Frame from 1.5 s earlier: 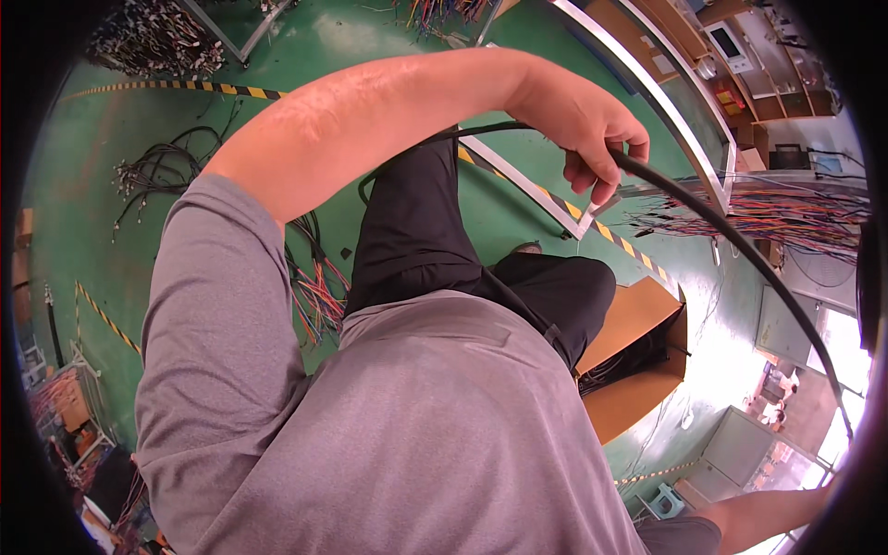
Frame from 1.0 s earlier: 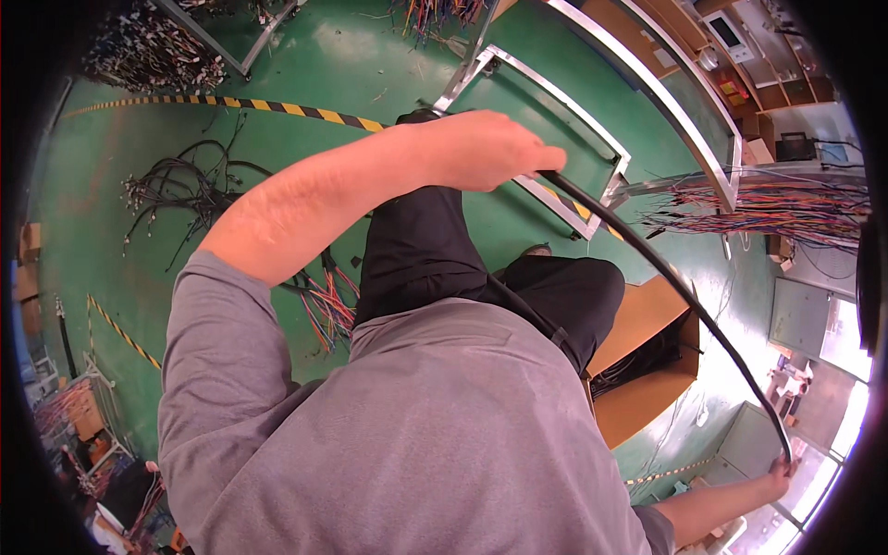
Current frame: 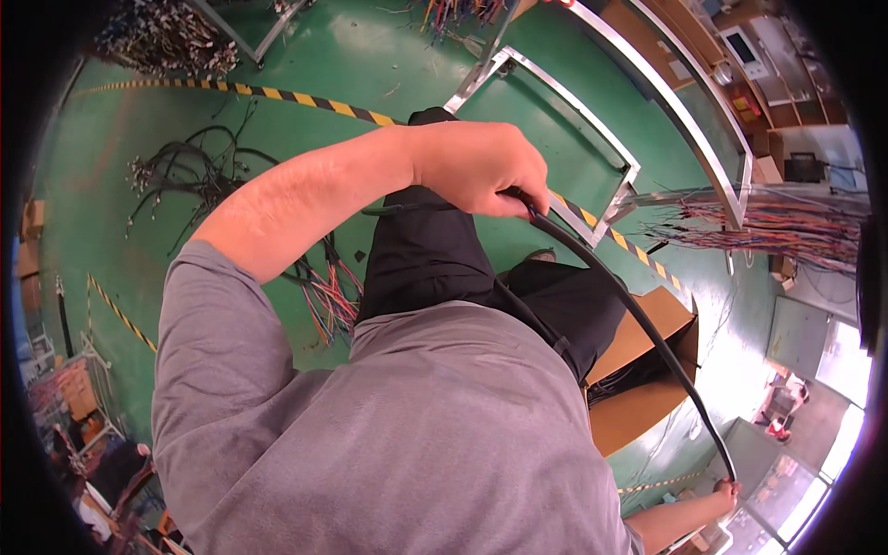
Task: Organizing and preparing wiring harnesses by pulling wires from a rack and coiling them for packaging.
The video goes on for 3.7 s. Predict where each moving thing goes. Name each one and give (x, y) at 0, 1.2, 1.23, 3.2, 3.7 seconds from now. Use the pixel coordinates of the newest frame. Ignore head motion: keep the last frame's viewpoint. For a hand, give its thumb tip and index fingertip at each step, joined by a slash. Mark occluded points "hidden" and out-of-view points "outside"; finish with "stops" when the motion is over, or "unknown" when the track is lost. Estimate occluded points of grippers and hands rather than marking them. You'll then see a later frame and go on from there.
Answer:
black-sleeved wiring harness with colored wires: (580, 253) (630, 399) (641, 401) (290, 262) (248, 65)
left hand: (517, 216)/(535, 213) (517, 325)/(525, 318) (518, 325)/(523, 316) (223, 240)/(214, 223) (108, 131)/(110, 125)

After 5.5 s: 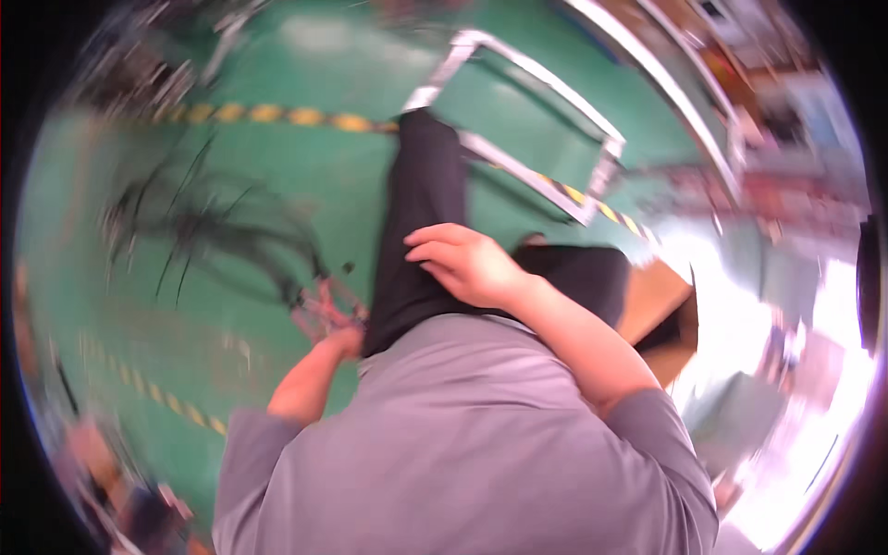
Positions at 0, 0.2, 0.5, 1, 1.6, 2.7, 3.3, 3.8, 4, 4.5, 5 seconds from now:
left hand: (369, 340)/(372, 332) (316, 306)/(316, 304) (313, 206)/(308, 204) (414, 153)/(407, 120) (441, 157)/(427, 119) (461, 171)/(442, 130) (457, 170)/(437, 129) (449, 168)/(428, 127) (450, 167)/(430, 126) unknown
right hand: (430, 268)/(418, 258) (573, 264)/(573, 255) (623, 362)/(623, 359) (634, 327)/(640, 324) unknown

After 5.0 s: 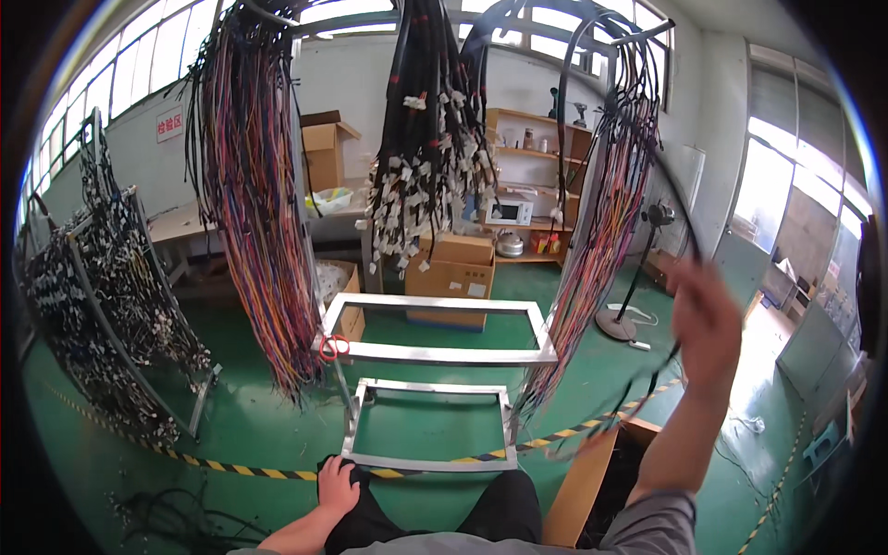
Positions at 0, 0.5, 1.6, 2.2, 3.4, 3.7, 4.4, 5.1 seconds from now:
black-sleeved wiring harness with colored wires: (663, 166) (551, 239) (329, 515) (451, 524) (509, 552) outside (483, 544) (480, 549)
left hand: (357, 486)/(351, 464) (514, 424)/(543, 391) (277, 459)/(271, 457) (449, 536)/(459, 511) (495, 551)/(503, 546) (516, 489)/(535, 503) (455, 474)/(470, 479) (477, 501)/(490, 502)
right hand: (674, 296)/(673, 265) (615, 479)/(601, 466) outside (534, 528)/(529, 519) (744, 476)/(739, 479) (512, 528)/(519, 523) (526, 522)/(522, 513) (480, 478)/(485, 473)

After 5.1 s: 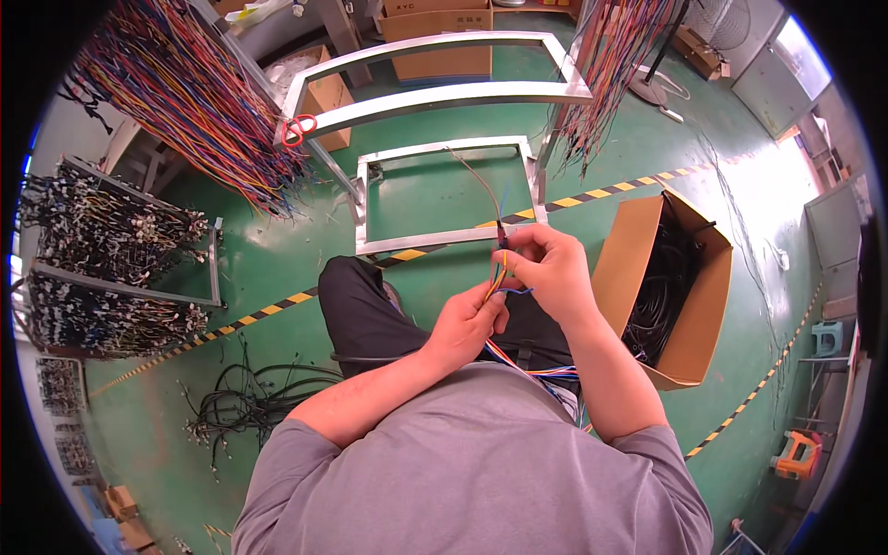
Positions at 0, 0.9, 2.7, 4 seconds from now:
black-sleeved wiring harness with colored wires: (511, 364) (502, 358) (511, 362) (496, 354)
left hand: (500, 291)/(518, 289) (496, 284)/(502, 286) (514, 322)/(513, 312) (487, 305)/(493, 291)
right hand: (501, 255)/(507, 246) (516, 279)/(508, 276) (534, 308)/(535, 307) (521, 316)/(515, 325)

